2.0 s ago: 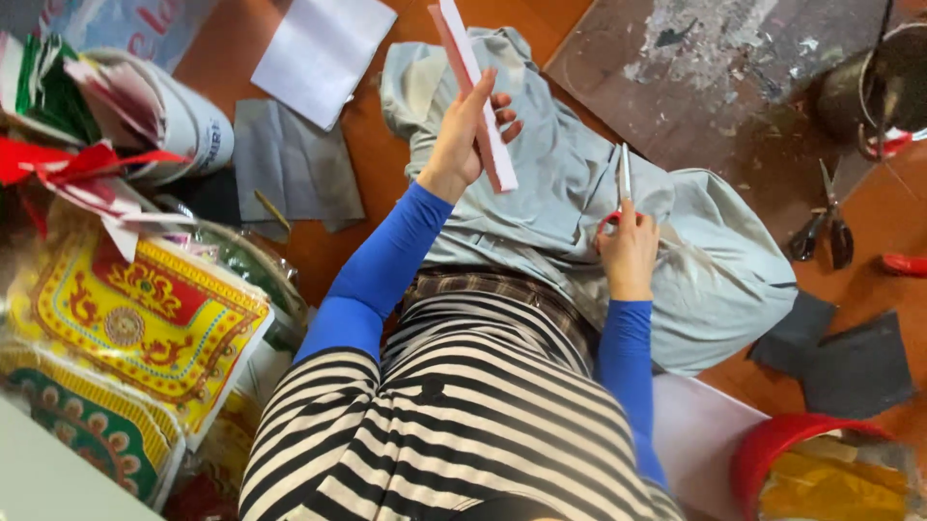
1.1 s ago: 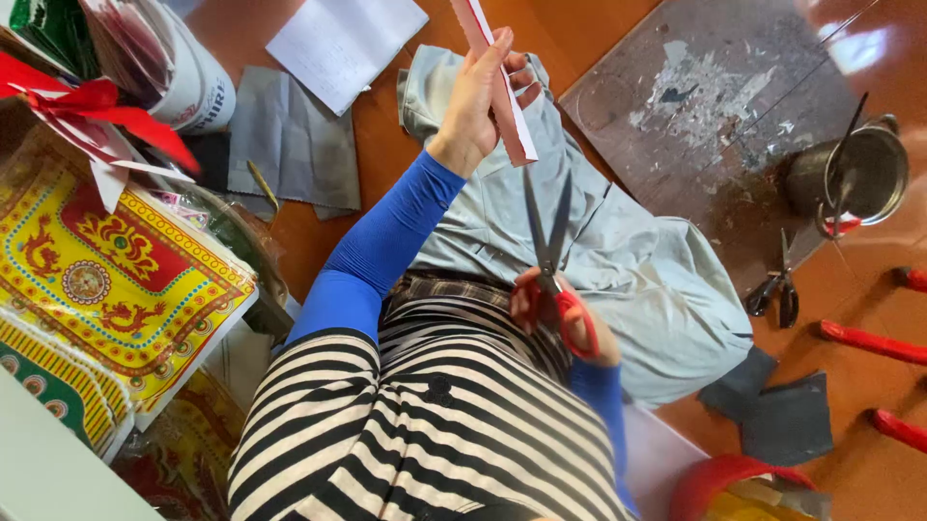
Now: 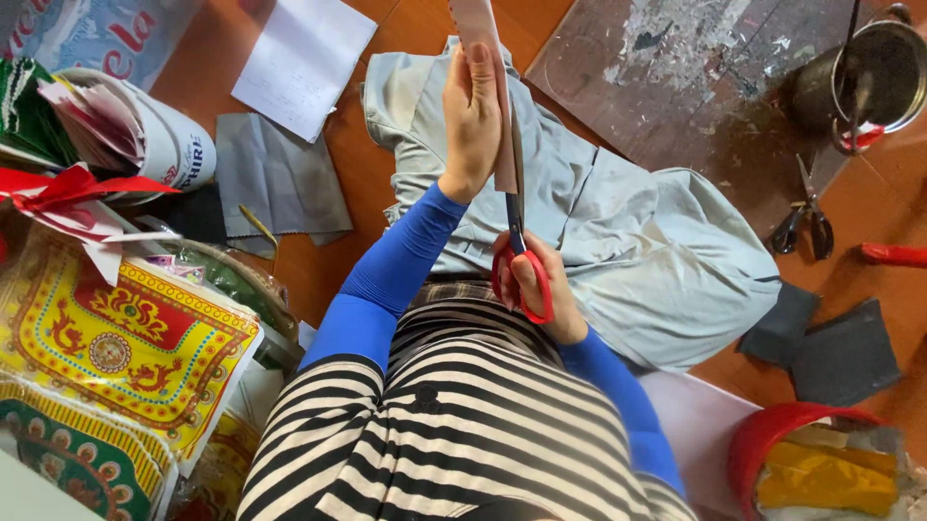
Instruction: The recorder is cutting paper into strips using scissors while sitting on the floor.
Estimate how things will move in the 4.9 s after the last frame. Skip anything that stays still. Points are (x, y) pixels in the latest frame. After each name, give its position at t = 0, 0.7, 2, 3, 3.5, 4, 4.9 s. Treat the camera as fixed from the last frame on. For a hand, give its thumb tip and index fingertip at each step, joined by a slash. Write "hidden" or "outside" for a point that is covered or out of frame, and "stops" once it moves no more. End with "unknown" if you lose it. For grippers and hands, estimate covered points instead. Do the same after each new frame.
red-handled scissors: (517, 239) (523, 235) (534, 238) (650, 188) (715, 167) (587, 213) (533, 235)
red and white paper strips: (492, 80) (510, 91) (525, 173) (593, 179) (578, 206) (533, 83) (501, 87)
left hand: (477, 52)/(497, 66) (500, 89)/(520, 109) (521, 83)/(536, 106) (581, 181)/(574, 178) (563, 229)/(577, 229) (521, 65)/(559, 55) (481, 39)/(502, 32)
right hand: (519, 261)/(495, 250) (527, 259)/(499, 245) (533, 260)/(510, 243) (582, 201)/(626, 177) (644, 176)/(679, 153) (598, 212)/(573, 209) (514, 249)/(525, 235)

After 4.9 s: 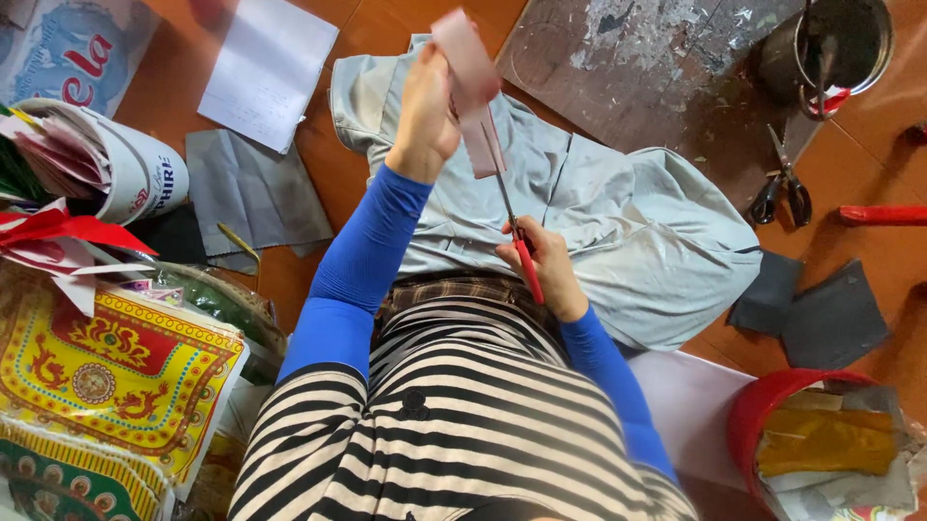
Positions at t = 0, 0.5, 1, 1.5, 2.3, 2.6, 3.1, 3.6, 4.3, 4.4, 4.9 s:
red-handled scissors: (516, 232) (511, 232) (510, 233) (516, 234) (516, 229) (515, 226) (529, 225) (540, 217) (558, 202) (569, 194) (554, 192)
red and white paper strips: (471, 87) (461, 85) (468, 99) (480, 117) (501, 173) (499, 172) (519, 196) (532, 187) (542, 136) (551, 130) (541, 98)
left hand: (447, 40)/(467, 31) (439, 29)/(464, 28) (449, 42)/(473, 41) (455, 48)/(482, 45) (479, 84)/(504, 95) (487, 88)/(483, 98) (520, 117)/(521, 129) (538, 150)/(534, 142) (529, 175)/(530, 174) (522, 186)/(524, 188) (500, 61)/(514, 73)
right hand: (498, 247)/(508, 232) (494, 248)/(500, 238) (494, 242)/(497, 239) (495, 242)/(498, 234) (495, 234)/(503, 228) (499, 234)/(504, 232) (509, 225)/(514, 225) (514, 224)/(519, 207) (534, 209)/(538, 201) (546, 199)/(549, 192) (557, 209)/(538, 194)

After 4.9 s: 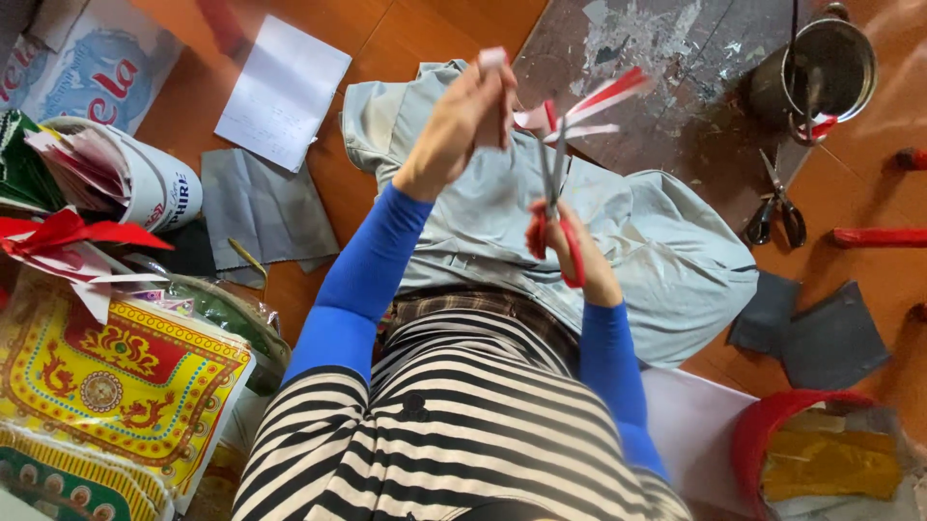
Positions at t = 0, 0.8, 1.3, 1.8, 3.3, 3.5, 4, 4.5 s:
red-handled scissors: (553, 205) (526, 219) (524, 221) (521, 226) (524, 230) (524, 228) (525, 218) (591, 238)
red and white paper strips: (539, 116) (517, 114) (525, 99) (520, 122) (529, 156) (527, 165) (537, 181) (532, 114)
left hand: (500, 81)/(513, 92) (501, 77)/(528, 89) (492, 75)/(524, 94) (488, 81)/(519, 104) (501, 101)/(503, 101) (506, 116)/(508, 118) (519, 143)/(523, 145) (478, 81)/(483, 75)
right hand: (557, 221)/(538, 207) (510, 233)/(519, 219) (505, 233)/(516, 224) (499, 232)/(513, 221) (502, 230)/(521, 236) (502, 232)/(514, 228) (508, 225)/(521, 220) (578, 238)/(595, 216)

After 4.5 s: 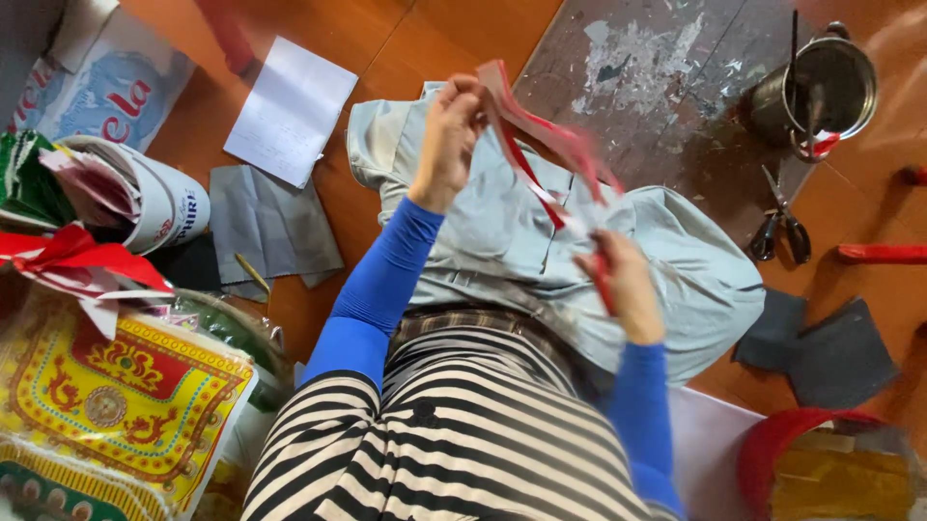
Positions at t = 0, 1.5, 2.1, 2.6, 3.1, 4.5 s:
red-handled scissors: (591, 253) (632, 189) (651, 164) stops
red and white paper strips: (539, 137) outside (494, 87) stops
left hand: (484, 101)/(488, 96) (363, 17)/outside (545, 276)/(559, 251) (571, 266)/(589, 254) (571, 259)/(586, 249) (566, 251)/(584, 240)
right hand: (580, 255)/(596, 233) (608, 187)/(631, 166) (589, 200)/(604, 183) (666, 263)/(684, 258) (723, 424)/(739, 429) (721, 455)/(747, 460)

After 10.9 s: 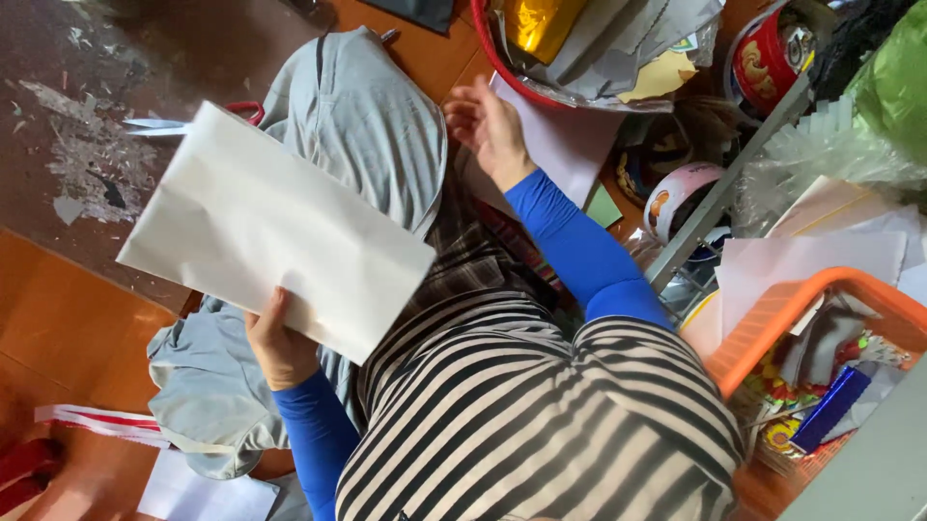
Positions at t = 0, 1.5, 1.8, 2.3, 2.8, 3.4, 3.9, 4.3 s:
red-handled scissors: (181, 127) (181, 127) (181, 127) (181, 127) (181, 127) (210, 196) (243, 277) (230, 281)
folded white paper sheet: (275, 232) (353, 252) (295, 239) (139, 325) (87, 362) (60, 379) (69, 364) (63, 366)
pale pink paper stack: (558, 152) (568, 70) (545, 73) stops
left hand: (277, 291)/(269, 262) (336, 288)/(339, 267) (300, 294)/(302, 275) (236, 351)/(231, 335) (175, 366)/(174, 358) (131, 383)/(121, 375) (125, 381)/(122, 367) (115, 384)/(114, 365)
right hand: (477, 84)/(455, 99) (492, 52)/(486, 52) (373, 130)/(352, 148) (183, 309)/(141, 297) (209, 251)/(191, 243) (205, 235)/(208, 229) (238, 311)/(229, 304) (216, 314)/(216, 308)

